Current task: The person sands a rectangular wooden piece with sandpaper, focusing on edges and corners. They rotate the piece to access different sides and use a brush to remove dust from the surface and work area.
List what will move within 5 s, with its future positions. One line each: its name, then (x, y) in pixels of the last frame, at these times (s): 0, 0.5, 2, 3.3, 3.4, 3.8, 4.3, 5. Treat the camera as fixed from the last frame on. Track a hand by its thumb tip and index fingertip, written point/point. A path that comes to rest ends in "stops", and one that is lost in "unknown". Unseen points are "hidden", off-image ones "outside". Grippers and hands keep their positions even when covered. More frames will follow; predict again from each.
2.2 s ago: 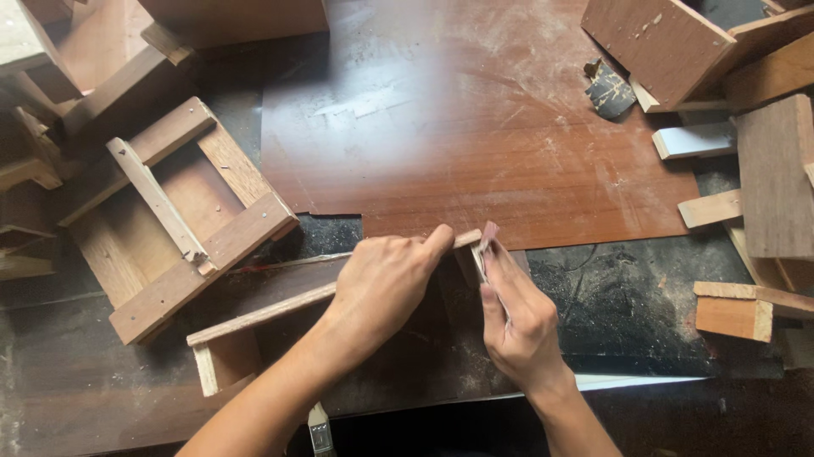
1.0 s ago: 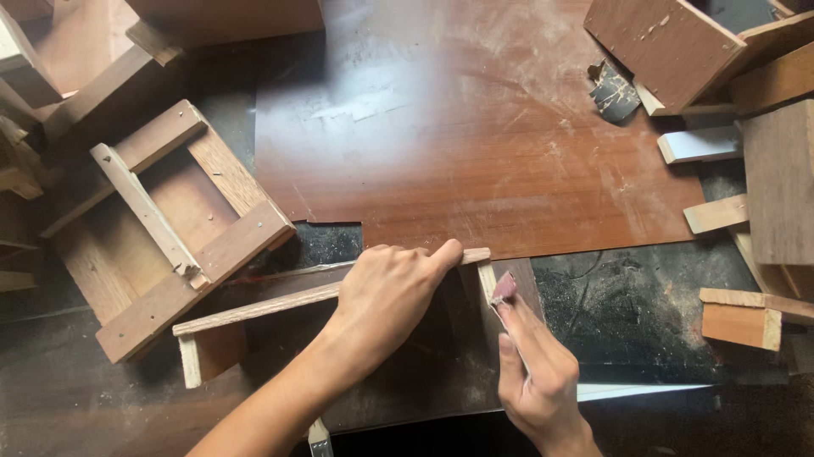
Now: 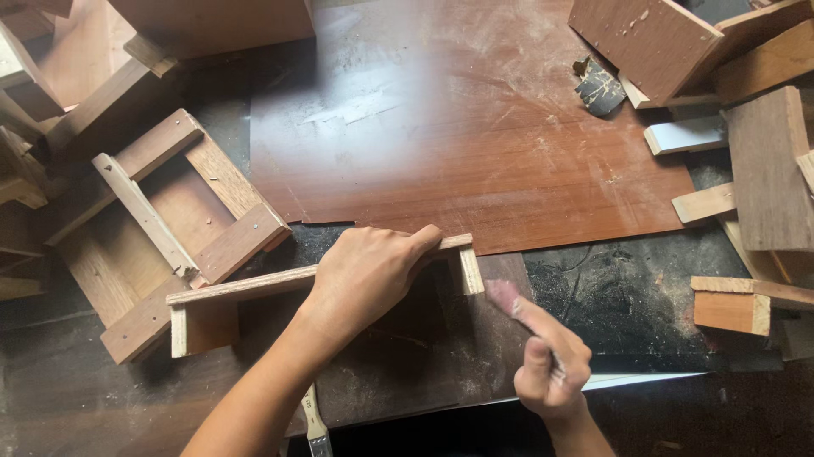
wooden board with two end blocks: (313, 279) (320, 257) (338, 271) (304, 288) (305, 286) (298, 293) (306, 289) (307, 289)
piece of reddish sandpaper with white back: (504, 297) (477, 300) (490, 285) (499, 331) (501, 319) (508, 270) (510, 268) (459, 297)
paintbrush with pale handle: (315, 425) (315, 425) (315, 425) (469, 338) (491, 321) (526, 336) stops
left hand: (429, 253)/(416, 248) (352, 272)/(374, 241) (435, 275)/(403, 291) (380, 273)/(341, 259) (379, 271)/(341, 259) (413, 282)/(387, 266) (432, 266)/(411, 261) (414, 270)/(417, 255)
right hand: (530, 324)/(516, 298) (448, 288)/(483, 240) (463, 272)/(473, 236) (477, 333)/(482, 314) (495, 315)/(501, 294) (507, 282)/(521, 252) (507, 282)/(507, 268) (458, 291)/(466, 266)

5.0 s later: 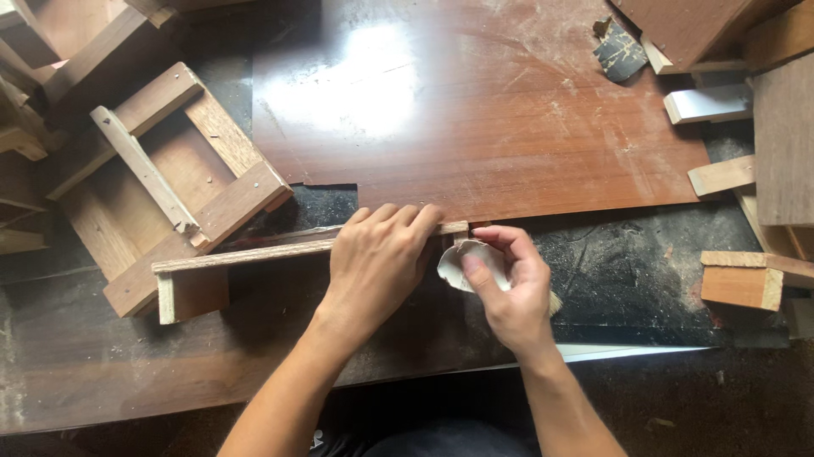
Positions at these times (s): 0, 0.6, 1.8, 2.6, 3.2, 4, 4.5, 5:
piece of reddish sandpaper with white back: (466, 265) (479, 262) (475, 285) (471, 289) (470, 270) (473, 308) (497, 290) (474, 262)
left hand: (421, 237)/(423, 221) (445, 252)/(427, 232) (430, 235)/(424, 231) (436, 239)/(422, 237) (429, 239)/(421, 240) (439, 242)/(421, 237) (399, 222)/(420, 202) (437, 241)/(416, 240)
right hand: (465, 259)/(473, 235) (475, 246)/(475, 254) (469, 265)/(480, 294) (472, 267)/(484, 296) (471, 255)/(474, 281) (481, 291)/(488, 320) (513, 273)/(501, 308) (472, 238)/(477, 271)

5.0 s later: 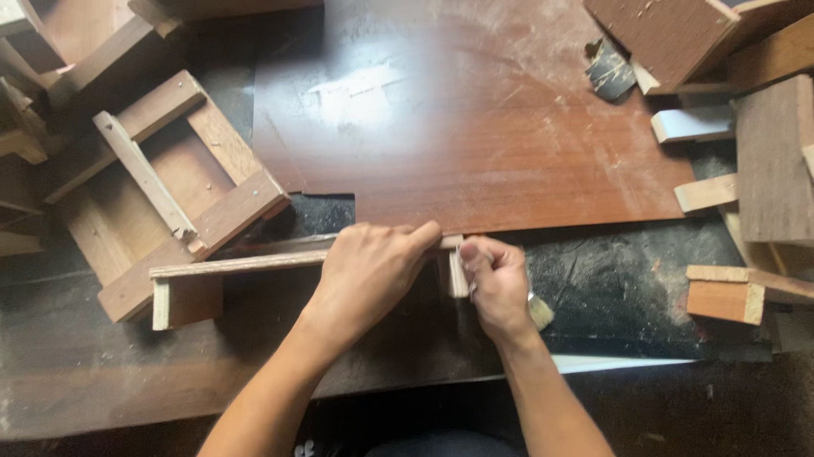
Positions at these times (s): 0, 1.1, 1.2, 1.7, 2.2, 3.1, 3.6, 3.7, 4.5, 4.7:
wooden board with two end blocks: (308, 263) (307, 256) (310, 259) (339, 246) (340, 181) (356, 116) (345, 141) (350, 154) (352, 131) (380, 130)
piece of reddish sandpaper with white back: (468, 269) (488, 343) (488, 343) (484, 336) (504, 336) (485, 298) (451, 289) (445, 293) (451, 288) (455, 276)
left hand: (433, 248)/(413, 246) (439, 266)/(446, 262) (441, 267)/(442, 263) (461, 260)/(461, 226) (404, 265)/(359, 233) (399, 201)/(385, 191) (387, 221)/(371, 207) (381, 218)/(368, 210) (375, 209)/(367, 203) (393, 201)/(378, 191)
right hand: (467, 245)/(471, 278) (484, 269)/(474, 270) (485, 265)/(475, 266) (479, 283)/(493, 242) (506, 285)/(491, 239) (494, 263)/(490, 240) (448, 287)/(462, 277) (442, 290)/(452, 292) (443, 282)/(469, 257) (465, 266)/(480, 260)

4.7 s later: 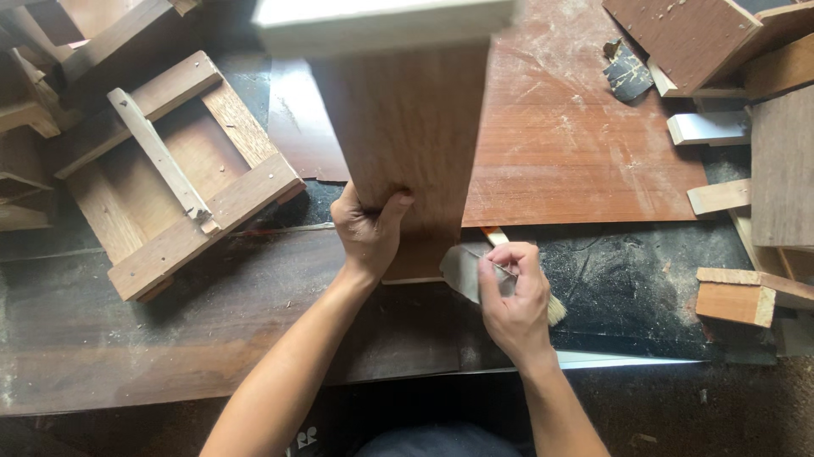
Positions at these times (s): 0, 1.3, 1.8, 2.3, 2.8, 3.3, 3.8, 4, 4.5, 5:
wooden board with two end blocks: (401, 121) (423, 95) (420, 92) (420, 94) (434, 97) (433, 97) stops
piece of reddish sandpaper with white back: (467, 270) (468, 248) (460, 255) (461, 249) (460, 260) (458, 257) (457, 255) (462, 270) (460, 266) (459, 259)
left hand: (409, 192)/(394, 182) (426, 197)/(413, 181) stops
right hand: (478, 261)/(493, 256) (476, 258)/(474, 255) (467, 281)/(462, 259) (474, 270)/(469, 265) (476, 281)/(468, 271) (473, 278)/(467, 270) (472, 279)/(467, 267) (470, 292)/(468, 286) (469, 287)/(467, 281) (468, 282)/(466, 278)

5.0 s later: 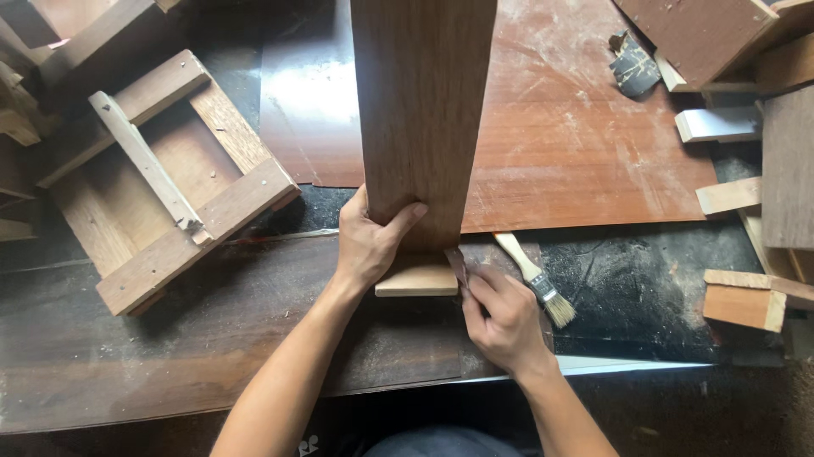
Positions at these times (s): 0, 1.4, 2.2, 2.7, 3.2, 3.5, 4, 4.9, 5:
wooden board with two end blocks: (420, 102) (407, 105) (414, 103) (386, 181) (454, 366) (444, 361) (446, 357) (448, 338) (447, 341)
piece of reddish sandpaper with white back: (457, 267) (452, 263) (452, 266) (498, 264) (465, 247) (470, 256) (473, 261) (469, 274) (468, 275)
left hand: (418, 205)/(403, 183) (416, 204)/(403, 184) (416, 205)/(403, 184) (421, 244)/(401, 222) (422, 283)/(413, 277) (424, 284)/(414, 278) (426, 284)/(416, 283) stops
right hand: (467, 290)/(465, 286) (460, 288)/(459, 282) (461, 289)/(456, 284) (489, 276)/(491, 260) (466, 288)/(475, 254) (462, 289)/(475, 258) (469, 294)/(475, 265) stops

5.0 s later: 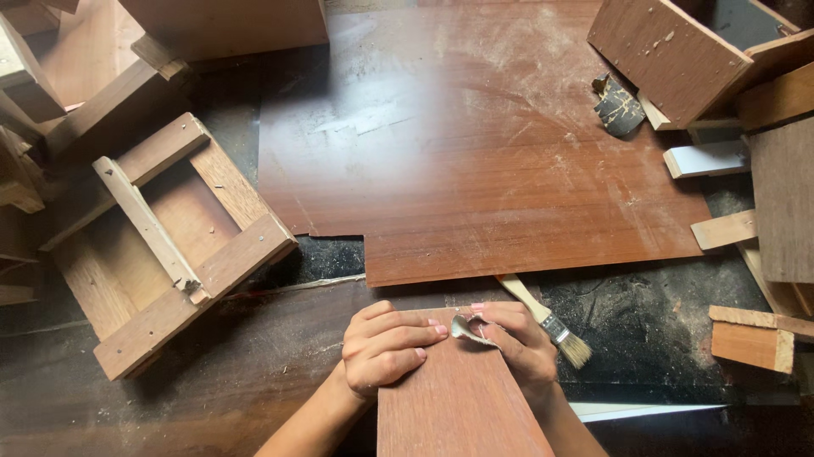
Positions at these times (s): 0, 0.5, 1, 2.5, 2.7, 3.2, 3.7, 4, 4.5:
wooden board with two end blocks: (452, 406) (450, 409) (469, 414) (459, 409) (461, 415) (429, 187) (434, 213) (432, 242) (426, 244)
piece of reddish sandpaper with white back: (471, 330) (469, 326) (462, 289) (477, 327) (471, 316) (484, 288) (495, 263) (495, 283) (474, 295)
left hand: (430, 351)/(418, 347) (430, 349)/(417, 346) (424, 332)/(411, 326) (434, 355)/(421, 352) (432, 352)/(419, 346) (410, 274)/(410, 245) (400, 267)/(408, 242) (396, 272)/(398, 253) (400, 377)/(389, 312)
right hand: (467, 352)/(474, 323) (471, 347)/(476, 323) (466, 333)/(469, 297) (477, 352)/(477, 326) (473, 346)/(475, 321) (464, 310)/(466, 288) (508, 285)/(510, 263) (504, 293)/(508, 274) (470, 309)/(483, 283)

